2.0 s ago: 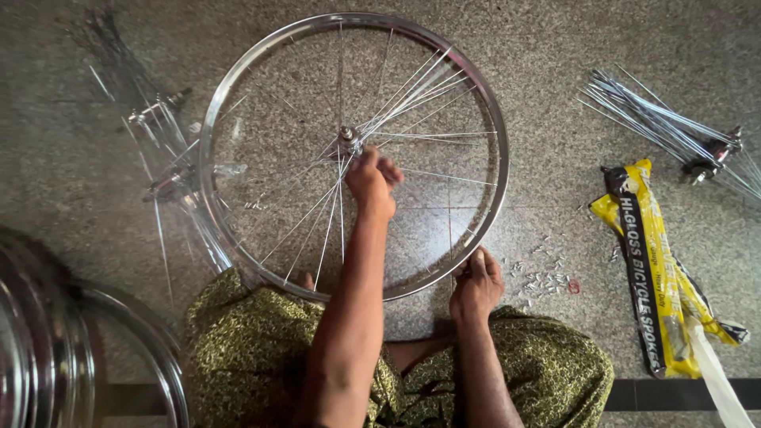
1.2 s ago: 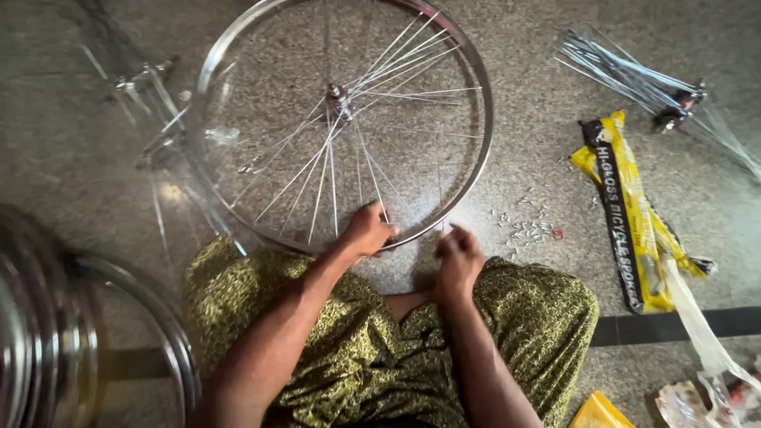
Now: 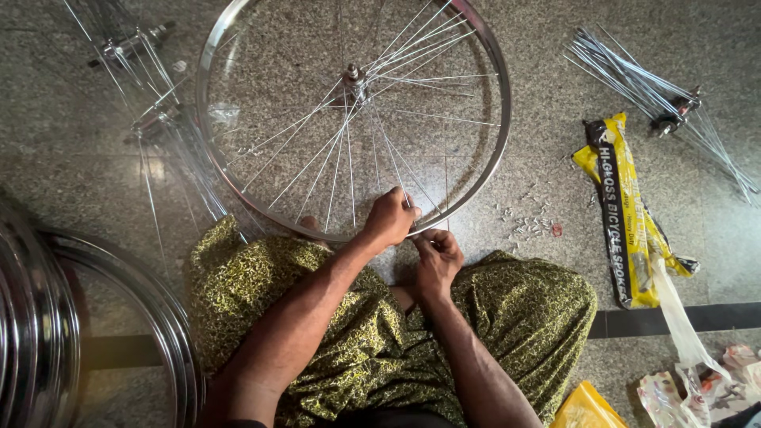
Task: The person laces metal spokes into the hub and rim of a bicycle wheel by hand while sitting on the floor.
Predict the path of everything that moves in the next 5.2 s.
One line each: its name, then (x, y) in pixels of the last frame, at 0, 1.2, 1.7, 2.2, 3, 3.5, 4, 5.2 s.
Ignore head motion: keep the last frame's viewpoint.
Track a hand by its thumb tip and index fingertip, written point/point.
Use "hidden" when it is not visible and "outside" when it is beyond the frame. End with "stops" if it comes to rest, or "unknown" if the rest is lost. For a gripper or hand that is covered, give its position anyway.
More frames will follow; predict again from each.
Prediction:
left hand: (417, 212)/(408, 208) (417, 212)/(410, 206) (416, 211)/(409, 205) (415, 205)/(408, 200) (414, 209)/(411, 202) (413, 222)/(406, 224) (421, 216)/(410, 224) (414, 215)/(402, 224)

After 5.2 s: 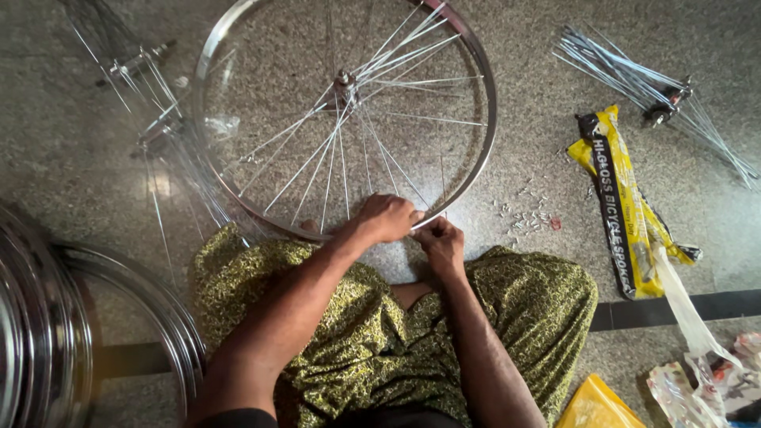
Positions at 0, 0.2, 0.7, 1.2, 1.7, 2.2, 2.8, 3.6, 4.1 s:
chrome bicycle wheel with hub and spokes: (345, 97) (345, 101) (342, 104) (340, 112) (436, 192) stops
left hand: (411, 219)/(400, 229) (411, 221)/(400, 230) (408, 224)/(404, 230) (405, 221)/(394, 228) (253, 247)/(253, 244) (87, 380)/(102, 359) outside outside/(94, 423) outside/(316, 406)
right hand: (414, 232)/(420, 231) (414, 233)/(418, 230) (414, 237)/(415, 235) (429, 232)/(429, 232) (587, 316)/(583, 310) (570, 315)/(562, 307) (488, 319)/(478, 312) (443, 322)/(433, 316) (555, 294)/(549, 284)

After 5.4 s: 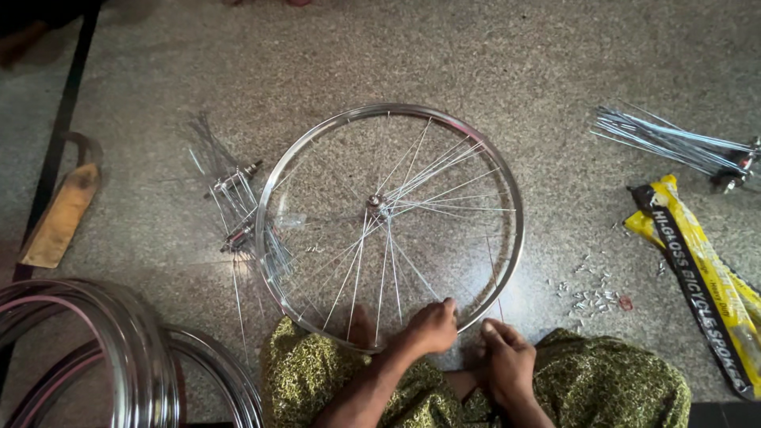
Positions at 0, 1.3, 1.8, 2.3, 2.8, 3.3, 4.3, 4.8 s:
chrome bicycle wheel with hub and spokes: (390, 226) (397, 220) (397, 218) (396, 213) (393, 209) stops
left hand: (451, 322)/(451, 313) (471, 311)/(468, 310) (469, 311)/(466, 310) (465, 304)/(462, 305) (461, 305)/(461, 308) (460, 305)/(460, 309) (463, 306)/(462, 309) (455, 303)/(451, 311)
right hand: (486, 328)/(484, 324) (478, 327)/(477, 333) (473, 324)/(479, 328) (474, 317)/(476, 328) (470, 319)/(471, 326) (470, 314)/(478, 318) (475, 320)/(474, 322) (465, 323)/(469, 321)

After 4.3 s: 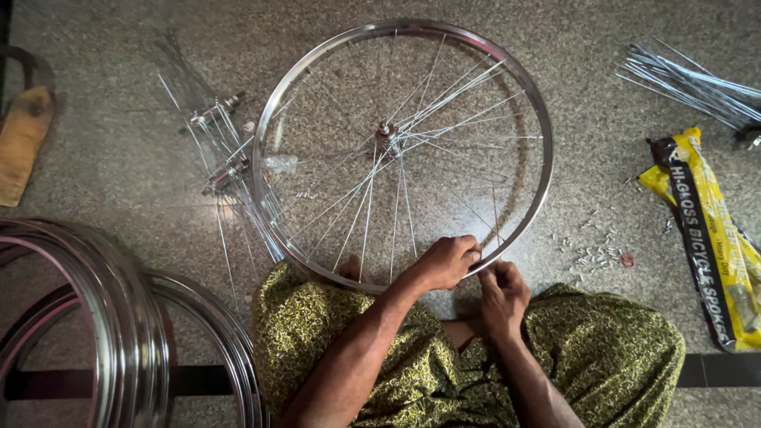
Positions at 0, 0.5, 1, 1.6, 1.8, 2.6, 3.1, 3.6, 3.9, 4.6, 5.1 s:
chrome bicycle wheel with hub and spokes: (402, 155) (399, 154) (405, 160) (410, 163) (412, 167) (411, 166) (394, 159) (418, 159) (413, 166) stops
left hand: (476, 255)/(474, 258) (467, 251)/(461, 259) (477, 264)/(467, 274) (483, 267)/(470, 273) (483, 269)/(471, 278) (481, 268)/(472, 274) (462, 288)/(449, 291) (433, 278)/(420, 283) (443, 203)/(439, 200) (416, 191)/(411, 181) (417, 185)/(413, 180)
right hand: (487, 268)/(486, 271) (479, 272)/(483, 270) (481, 276)/(484, 273) (485, 282)/(490, 280) (485, 287)/(492, 284) (487, 283)/(490, 280) (468, 295)/(467, 300) (468, 264)/(457, 260) (451, 157)/(450, 140) (429, 164)/(435, 163) (463, 154)/(464, 150)

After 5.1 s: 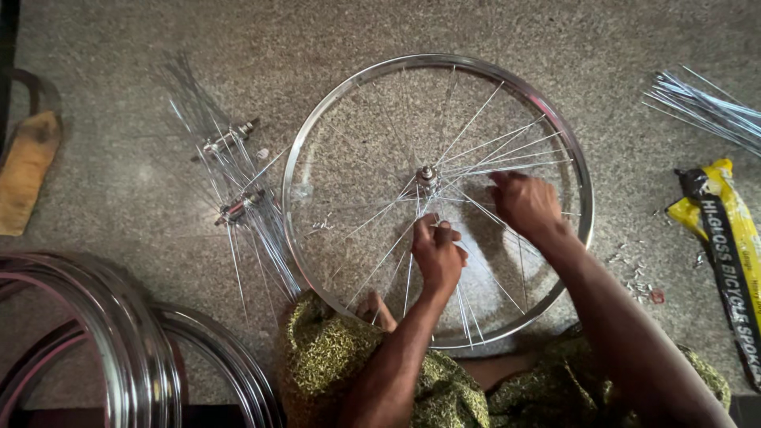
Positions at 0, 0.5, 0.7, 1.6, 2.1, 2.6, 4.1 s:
chrome bicycle wheel with hub and spokes: (436, 200) (435, 203) (443, 205) (461, 202) (449, 184) stops
left hand: (445, 225)/(440, 218) (445, 225)/(445, 222) (460, 224)/(464, 227) (501, 309)/(497, 296) (512, 285)/(505, 284) (505, 290)/(499, 286) (517, 294)/(506, 286)
right hand: (492, 194)/(492, 188) (497, 218)/(508, 223) (513, 290)/(506, 290) (589, 308)/(588, 309) (537, 324)/(529, 320) (544, 327)/(537, 323) (526, 320)/(529, 327)

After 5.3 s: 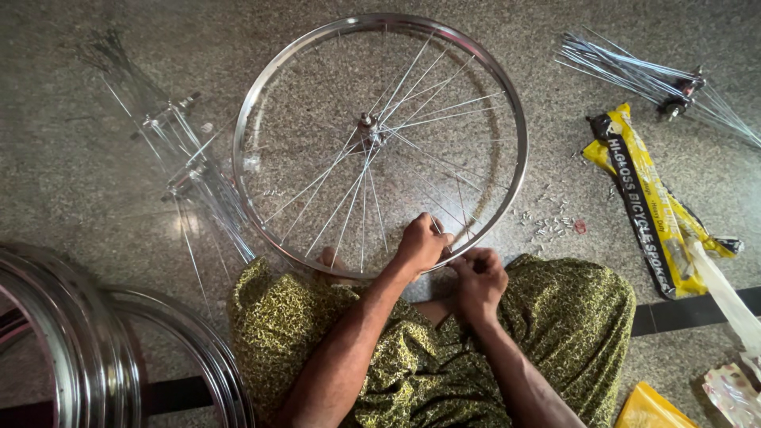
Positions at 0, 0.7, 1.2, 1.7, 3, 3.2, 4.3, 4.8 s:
left hand: (452, 236)/(440, 232) (446, 244)/(442, 250) (455, 244)/(443, 255) (454, 245)/(444, 254) (431, 245)/(421, 255) (412, 239)/(406, 244) (447, 235)/(444, 240) (447, 239)/(445, 246)
right hand: (458, 265)/(466, 263) (458, 259)/(463, 259) (461, 256)/(464, 258) (460, 260)/(461, 259) (468, 260)/(456, 256) (505, 240)/(497, 229) (481, 237)/(476, 232) (465, 255)/(466, 255)

